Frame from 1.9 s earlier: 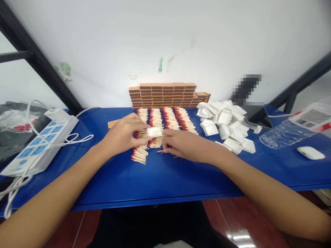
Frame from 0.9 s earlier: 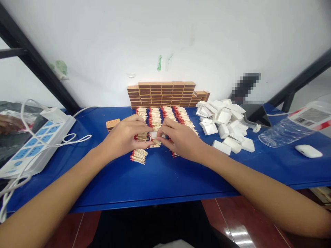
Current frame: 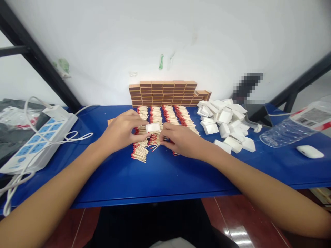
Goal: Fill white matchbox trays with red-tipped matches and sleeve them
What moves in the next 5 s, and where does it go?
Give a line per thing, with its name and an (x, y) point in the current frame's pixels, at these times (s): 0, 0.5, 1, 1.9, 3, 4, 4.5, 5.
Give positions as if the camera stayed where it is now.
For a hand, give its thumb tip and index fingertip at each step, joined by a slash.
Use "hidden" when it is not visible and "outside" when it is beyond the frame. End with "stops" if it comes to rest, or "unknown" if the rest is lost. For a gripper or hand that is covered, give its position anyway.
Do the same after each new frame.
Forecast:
white matchbox tray: (153, 128) (153, 129) (156, 134) (155, 132) (154, 130) (156, 134) (156, 137) (154, 132)
left hand: (150, 134)/(151, 126) (149, 135)/(151, 127) (158, 141)/(157, 133) (154, 139)/(154, 131) (149, 135)/(152, 127) (156, 140)/(155, 134) (156, 143)/(156, 137) (152, 137)/(153, 129)
right hand: (163, 141)/(162, 143) (165, 140)/(165, 139) (164, 135)/(164, 135) (162, 135)/(164, 134) (161, 146)/(160, 150) (161, 135)/(162, 135) (161, 137)/(162, 138) (160, 148)/(160, 149)

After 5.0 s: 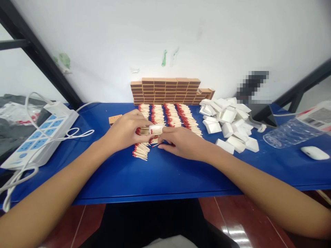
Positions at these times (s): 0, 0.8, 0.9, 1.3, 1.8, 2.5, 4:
left hand: (153, 135)/(155, 126) (153, 136)/(153, 127) (155, 137)/(154, 129) (158, 139)/(157, 133) (153, 134)/(153, 128) (153, 134)/(152, 128) (154, 132)/(153, 126)
right hand: (162, 146)/(161, 147) (165, 136)/(166, 138) (166, 132)/(167, 134) (164, 132)/(165, 133) (162, 142)/(162, 143) (161, 143)/(162, 145) (161, 141)/(160, 142)

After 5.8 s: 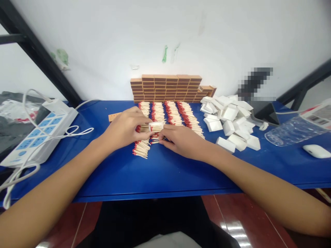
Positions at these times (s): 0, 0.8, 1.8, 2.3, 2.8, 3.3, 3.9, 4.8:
left hand: (153, 133)/(153, 124) (157, 136)/(157, 130) (152, 131)/(152, 126) (154, 132)/(153, 126) (153, 132)/(153, 125) (159, 138)/(158, 128) (152, 130)/(153, 123) (152, 131)/(153, 125)
right hand: (161, 140)/(162, 142) (165, 131)/(165, 133) (162, 140)/(163, 144) (161, 141)/(159, 142) (164, 133)/(166, 134) (164, 132)/(166, 130) (161, 140)/(160, 140) (164, 139)/(165, 142)

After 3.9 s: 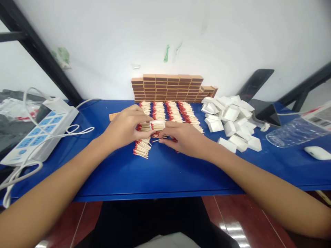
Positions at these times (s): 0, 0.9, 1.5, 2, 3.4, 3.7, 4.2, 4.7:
red-tipped match: (156, 141) (160, 142) (161, 130) hidden hidden hidden hidden hidden
left hand: (153, 130)/(155, 122) (153, 131)/(154, 125) (158, 137)/(160, 128) (153, 131)/(154, 122) stops
right hand: (162, 140)/(161, 140) (165, 139)/(166, 142) (166, 129)/(166, 131) (164, 136)/(163, 139) (163, 141)/(161, 140) (162, 140)/(158, 139) (161, 141)/(160, 143) (164, 138)/(165, 140)

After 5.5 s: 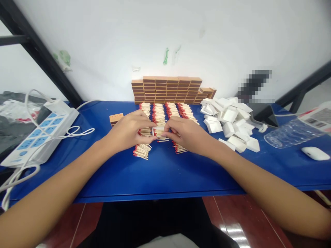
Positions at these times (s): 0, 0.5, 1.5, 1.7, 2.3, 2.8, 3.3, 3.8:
left hand: (157, 137)/(158, 128) (153, 132)/(154, 122) (153, 132)/(154, 123) (153, 132)/(154, 122) (158, 137)/(160, 128) (154, 130)/(154, 122) stops
right hand: (163, 134)/(168, 135) (166, 141)/(170, 142) (162, 140)/(164, 142) (162, 141)/(165, 143) (164, 129)/(165, 130) (171, 138)/(170, 140) (168, 138)/(169, 140) (168, 140)/(168, 142)

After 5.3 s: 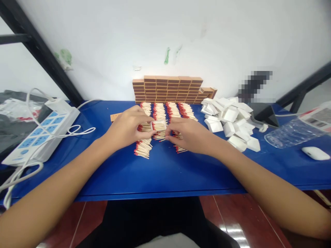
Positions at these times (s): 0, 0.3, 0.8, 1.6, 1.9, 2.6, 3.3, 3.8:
right hand: (168, 136)/(169, 138) (167, 141)/(168, 143) (166, 139)/(167, 140) (164, 138)/(164, 140) (164, 139)/(165, 141) (166, 130)/(166, 132) (163, 139)/(162, 139) (163, 140)/(163, 141)

